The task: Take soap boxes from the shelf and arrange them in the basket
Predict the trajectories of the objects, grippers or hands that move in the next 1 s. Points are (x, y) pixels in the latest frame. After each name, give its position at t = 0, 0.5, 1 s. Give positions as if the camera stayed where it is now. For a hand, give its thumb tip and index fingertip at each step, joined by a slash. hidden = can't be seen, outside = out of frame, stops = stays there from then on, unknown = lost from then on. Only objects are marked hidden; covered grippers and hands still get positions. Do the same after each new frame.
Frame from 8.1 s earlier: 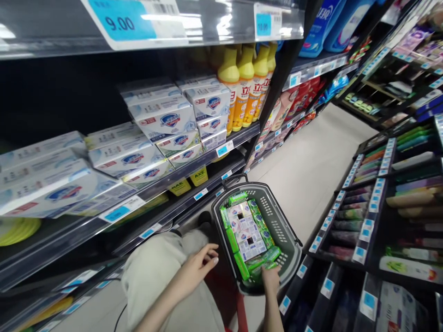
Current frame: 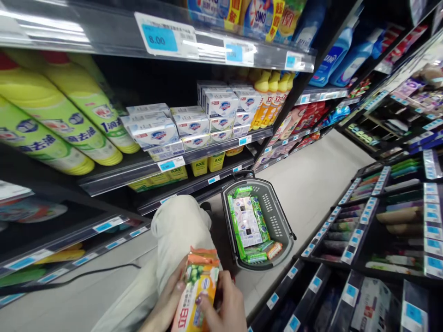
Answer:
orange soap pack: (198, 290) (249, 237) (241, 244)
left hand: (182, 272)/(193, 257) (188, 266)/(191, 269) (191, 266)/(193, 263)
right hand: (198, 297)/(205, 286) (249, 241)/(255, 241) (242, 245)/(242, 242)

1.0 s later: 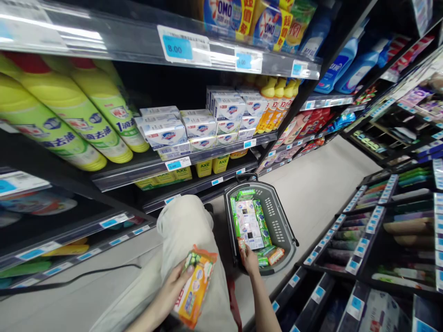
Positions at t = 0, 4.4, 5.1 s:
orange soap pack: (195, 286) hidden (238, 224)

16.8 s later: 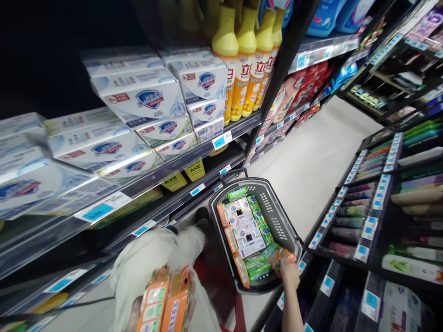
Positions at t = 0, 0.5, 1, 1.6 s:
orange soap pack: hidden hidden (219, 303) (263, 278)
right hand: (280, 258)/(292, 268) (246, 267)/(243, 258) (233, 295)/(235, 275) (270, 271)/(280, 287)

